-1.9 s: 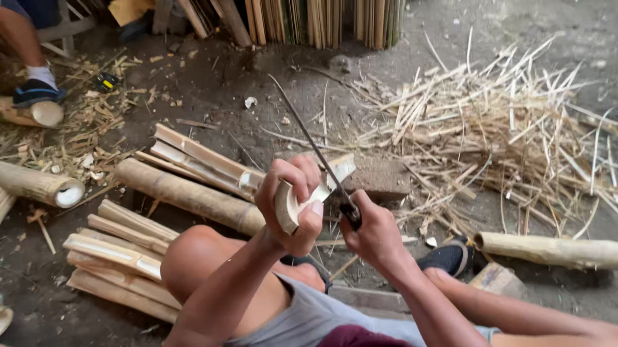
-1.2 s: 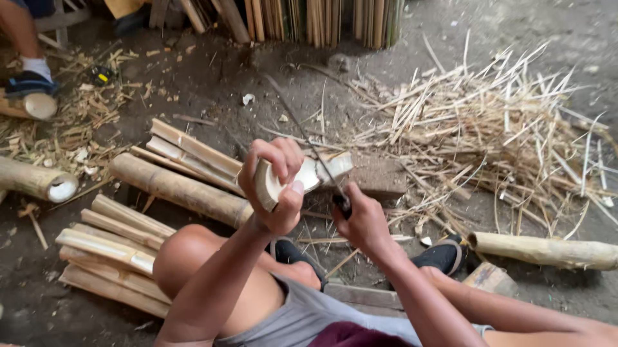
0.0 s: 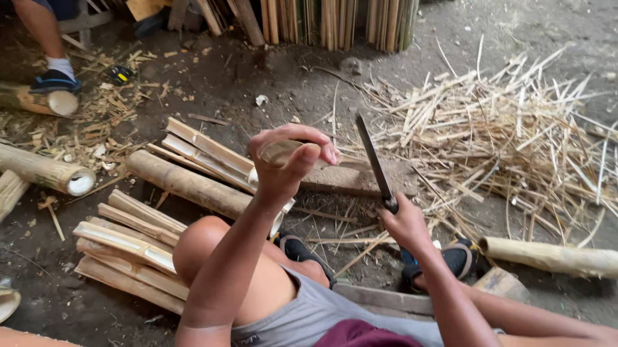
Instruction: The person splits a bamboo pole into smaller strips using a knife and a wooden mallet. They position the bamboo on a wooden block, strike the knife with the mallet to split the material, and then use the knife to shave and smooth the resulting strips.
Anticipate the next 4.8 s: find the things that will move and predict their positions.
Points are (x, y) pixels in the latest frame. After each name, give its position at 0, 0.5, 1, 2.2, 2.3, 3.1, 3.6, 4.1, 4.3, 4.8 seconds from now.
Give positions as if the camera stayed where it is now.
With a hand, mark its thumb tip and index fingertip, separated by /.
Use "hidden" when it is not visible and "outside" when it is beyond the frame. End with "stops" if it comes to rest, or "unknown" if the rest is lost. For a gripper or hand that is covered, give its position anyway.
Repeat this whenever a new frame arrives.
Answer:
long knife with black handle: (377, 166) (359, 151) (352, 144) (376, 170) (376, 169) (352, 163) (364, 170) (333, 163) (373, 165) (372, 164)
split bamboo strip: (314, 157) (303, 163) (303, 159) (296, 149) (298, 149) (302, 147) (288, 143) (286, 139) (280, 141) (284, 129)
left hand: (305, 147)/(318, 138) (324, 150)/(331, 151) (314, 141)/(325, 145) (258, 114)/(281, 127) (256, 117)/(279, 128) (260, 124)/(283, 135) (226, 112)/(254, 128) (220, 109)/(249, 123) (216, 109)/(246, 123) (230, 107)/(256, 119)
right hand: (384, 210)/(389, 204) (373, 207)/(377, 203) (368, 201)/(373, 198) (384, 204)/(391, 194) (385, 204)/(391, 193) (366, 203)/(365, 172) (374, 201)/(375, 175) (350, 200)/(347, 169) (373, 203)/(377, 181) (373, 203)/(376, 184)

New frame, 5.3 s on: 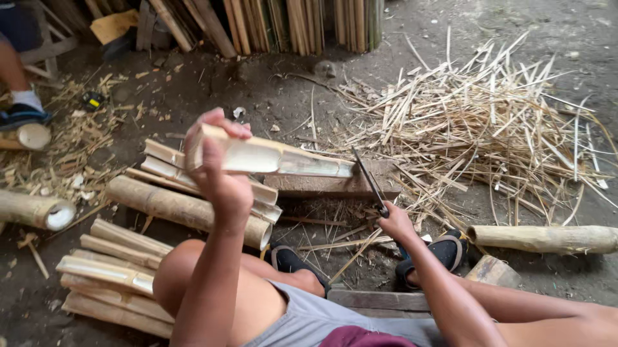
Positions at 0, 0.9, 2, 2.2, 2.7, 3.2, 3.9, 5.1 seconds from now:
long knife with black handle: (370, 182) (348, 164) (333, 150) (339, 152) (323, 155) (332, 151) (331, 145) (361, 171)
split bamboo strip: (274, 158) (280, 145) (293, 153) (290, 152) (285, 154) (285, 131) (282, 132) (265, 129)
left hand: (220, 137)/(226, 123) (267, 141)/(244, 130) (305, 158)/(278, 148) (297, 151)/(271, 143) (291, 144)/(263, 137) (285, 127)/(265, 117) (276, 121)/(254, 112) (242, 103)/(233, 101)
right hand: (379, 216)/(382, 198) (356, 209)/(362, 199) (357, 216)/(360, 208) (354, 210)/(358, 203) (349, 212)/(352, 205) (357, 208)/(361, 202) (350, 205)/(353, 197) (369, 203)/(374, 191)

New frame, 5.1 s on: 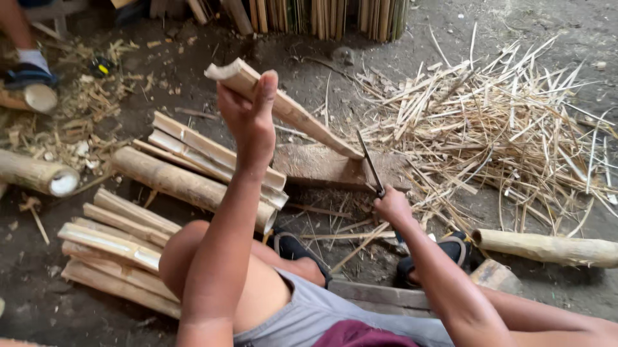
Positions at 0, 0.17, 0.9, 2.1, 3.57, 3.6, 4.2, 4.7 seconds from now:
long knife with black handle: (370, 164) (354, 150) (373, 171) (388, 174) (349, 141) (345, 144) (319, 136) (320, 130)
split bamboo strip: (288, 110) (288, 110) (290, 114) (315, 73) (320, 139) (318, 141) (316, 136) (319, 130)
left hand: (269, 80)/(256, 76) (276, 83)/(260, 81) (268, 80)/(251, 75) (347, 117)/(339, 122) (302, 135)/(288, 117) (301, 134)/(287, 117) (300, 133)/(288, 118) (297, 124)/(286, 107)
right hand: (374, 196)/(380, 185) (366, 202)/(372, 194) (374, 204)/(380, 195) (387, 218)/(394, 208) (352, 196)/(360, 183) (350, 198)/(357, 187) (343, 202)/(352, 195) (347, 189)/(357, 182)

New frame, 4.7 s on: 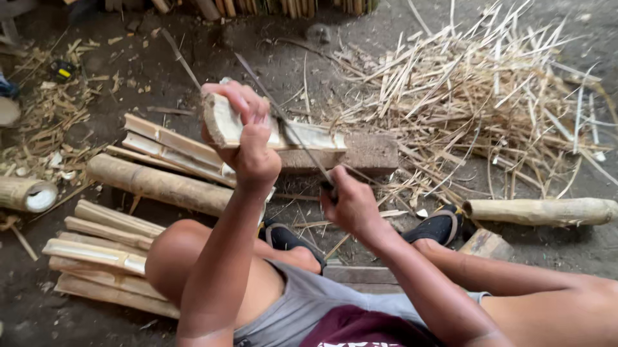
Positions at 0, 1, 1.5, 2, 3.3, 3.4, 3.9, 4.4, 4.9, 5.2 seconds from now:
long knife with black handle: (290, 129) (344, 147) (328, 144) (327, 138) (320, 132) (313, 134) (327, 142) (326, 144) (308, 138) (346, 144)
split bamboo strip: (277, 133) (264, 134) (267, 134) (261, 130) (274, 135) (275, 143) (258, 134) (257, 132) stops
left hand: (254, 130)/(238, 114) (232, 133)/(212, 118) (240, 126)/(219, 114) (225, 115)/(205, 105) (259, 122)/(265, 129) (256, 119)/(262, 129) (229, 108)/(239, 120) (215, 98)/(230, 112) (205, 98)/(221, 115) (202, 95)/(218, 110)
right hand: (325, 185)/(335, 177) (351, 186)/(357, 178) (337, 193)/(343, 183) (341, 190)/(348, 179) (348, 200)/(356, 193) (340, 198)/(350, 191) (347, 197)/(353, 190) (342, 194)/(347, 182) (336, 194)/(342, 186) (356, 188)/(363, 176)

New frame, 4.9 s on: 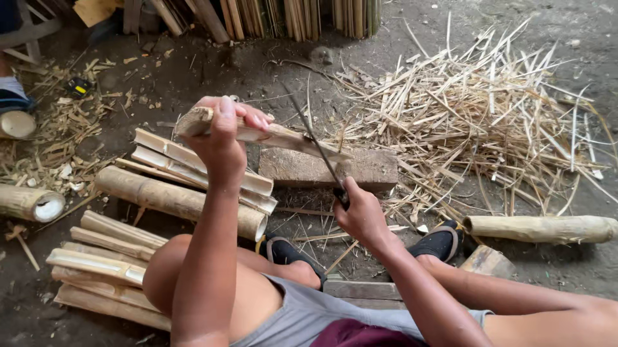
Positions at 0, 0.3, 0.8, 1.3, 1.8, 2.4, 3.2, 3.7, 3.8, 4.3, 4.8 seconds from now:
long knife with black handle: (317, 145) (353, 152) (358, 164) (364, 164) (342, 158) (346, 159) (341, 167) (349, 165) (323, 145) (319, 142) (338, 155)
split bamboo strip: (266, 134) (268, 132) (263, 134) (266, 132) (267, 128) (258, 126) (246, 128) (278, 128) (280, 112) stops
left hand: (224, 101)/(237, 116) (221, 98)/(235, 112) (208, 98)/(222, 111) (207, 100)/(220, 112) (211, 87)/(232, 106) (200, 86)/(221, 106) (184, 83)/(195, 79) (266, 98)/(243, 90) (273, 92)/(250, 88) (266, 81)/(240, 71) (273, 78)/(251, 76)
right hand: (341, 200)/(348, 193) (361, 196)/(368, 185) (367, 199)/(372, 190) (371, 199)/(374, 190) (348, 189)/(354, 184) (357, 195)/(361, 177) (343, 193)/(351, 182) (359, 212)/(364, 203) (347, 211)/(353, 203) (340, 195)/(348, 185) (348, 191)/(354, 186)

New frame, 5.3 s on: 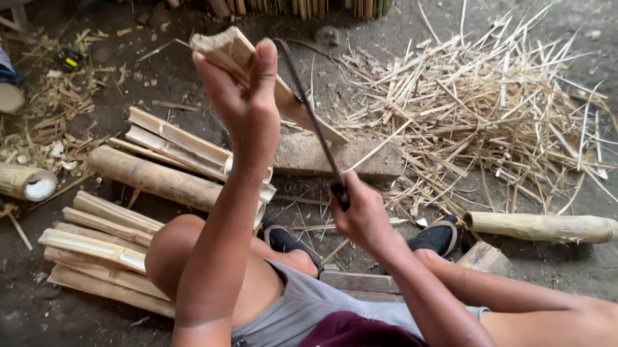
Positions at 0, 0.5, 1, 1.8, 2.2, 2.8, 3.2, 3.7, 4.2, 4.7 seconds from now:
long knife with black handle: (317, 130) (308, 121) (320, 129) (341, 139) (331, 132) (349, 135) (347, 142) (208, 150) (143, 224) (207, 154)
split bamboo strip: (278, 94) (272, 87) (275, 91) (257, 82) (269, 87) (284, 79) (262, 53) (132, 154) (100, 245) (100, 245)
left hand: (264, 50)/(237, 47) (248, 43)/(213, 36) (247, 57)/(236, 51) (239, 55)/(232, 57) (244, 58)/(240, 55) (269, 25)/(249, 28) (317, 91)/(300, 86) (140, 134)/(130, 137) (142, 244)/(113, 258) (206, 188)/(201, 179)
right hand: (340, 195)/(347, 186) (337, 191)/(344, 183) (344, 197)/(349, 189) (354, 189)/(358, 178) (355, 189)/(360, 175) (354, 186)/(360, 170) (348, 182)/(352, 176) (233, 193)/(240, 188) (185, 241)/(193, 231) (226, 194)/(236, 191)

